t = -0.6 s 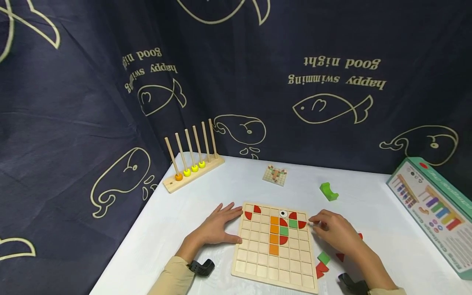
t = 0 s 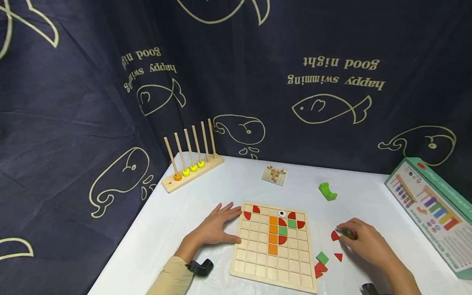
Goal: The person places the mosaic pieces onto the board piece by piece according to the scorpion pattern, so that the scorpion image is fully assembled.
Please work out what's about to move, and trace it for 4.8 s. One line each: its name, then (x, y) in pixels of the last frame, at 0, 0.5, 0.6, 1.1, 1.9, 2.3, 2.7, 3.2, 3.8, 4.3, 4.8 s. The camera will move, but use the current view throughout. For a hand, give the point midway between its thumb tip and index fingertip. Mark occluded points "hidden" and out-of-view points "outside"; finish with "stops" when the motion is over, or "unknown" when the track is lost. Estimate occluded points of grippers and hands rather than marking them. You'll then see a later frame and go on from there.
green square tile: (347, 234) (348, 235) (348, 234) (348, 234) (331, 227) (320, 225) (312, 223) (301, 221) (288, 218) (277, 216) (265, 216)
right hand: (340, 236) (348, 238) (348, 237) (348, 237) (332, 229) (321, 227) (312, 225) (301, 222) (287, 218) (276, 217) (265, 218)

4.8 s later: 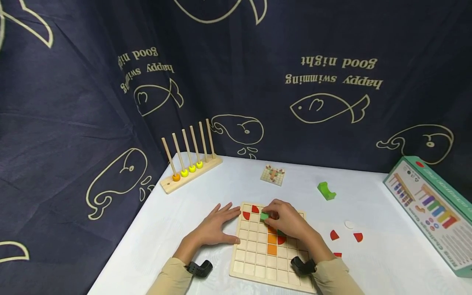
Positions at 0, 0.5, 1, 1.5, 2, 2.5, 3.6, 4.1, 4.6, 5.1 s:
green square tile: (264, 216) (256, 217) stops
right hand: (263, 218) (256, 218) (253, 218) (254, 220) (254, 219) (254, 219) (291, 218) (320, 229) (340, 238) (330, 235)

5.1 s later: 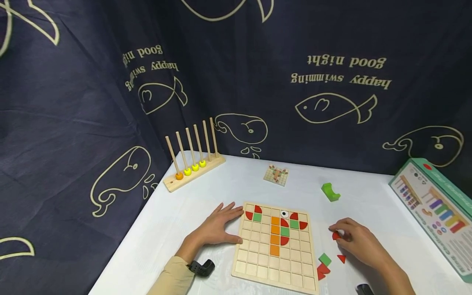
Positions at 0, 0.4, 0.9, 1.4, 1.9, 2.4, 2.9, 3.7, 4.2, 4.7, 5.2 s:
red quarter-circle tile: (336, 236) (335, 237) (331, 234) (316, 228) (303, 223) (289, 220) (279, 219) (268, 219) stops
right hand: (334, 237) (333, 240) (332, 238) (317, 230) (304, 224) (291, 222) (279, 221) (268, 221) (267, 221) (268, 221) (276, 221)

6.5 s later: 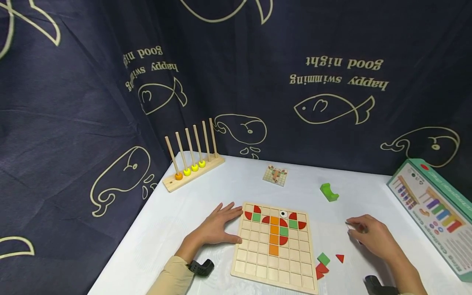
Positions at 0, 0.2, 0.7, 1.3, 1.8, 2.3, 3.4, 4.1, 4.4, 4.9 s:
white round eye tile: (352, 226) (352, 226) (351, 226) (345, 227) (343, 226) (324, 218) (281, 213) (268, 211) stops
right hand: (350, 230) (351, 230) (354, 226) (347, 229) (343, 230) (324, 220) (281, 214) (269, 212) stops

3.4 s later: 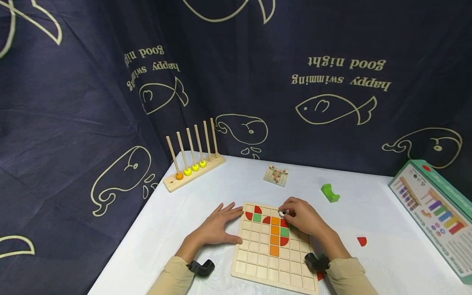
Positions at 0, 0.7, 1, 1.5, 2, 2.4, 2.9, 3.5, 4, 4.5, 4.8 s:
white round eye tile: (282, 213) (269, 211) stops
small red triangle tile: (341, 259) (341, 259) (341, 259) (341, 259) (341, 259) (341, 259) (341, 259) (341, 259) (341, 258) (331, 256) (330, 254)
right hand: (282, 214) (270, 213) (267, 213) (266, 212) (269, 212) (281, 212) (306, 219) (329, 240) (338, 260) (324, 261) (323, 257)

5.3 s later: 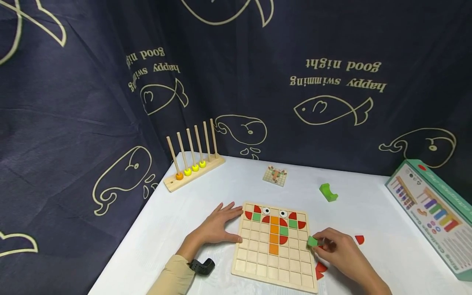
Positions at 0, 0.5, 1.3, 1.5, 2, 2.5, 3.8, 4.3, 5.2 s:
green square tile: (312, 242) (296, 233) (270, 224) (268, 225) stops
right hand: (315, 247) (297, 237) (270, 227) (267, 227) (264, 229) (265, 231) (321, 256) (323, 270) (317, 271)

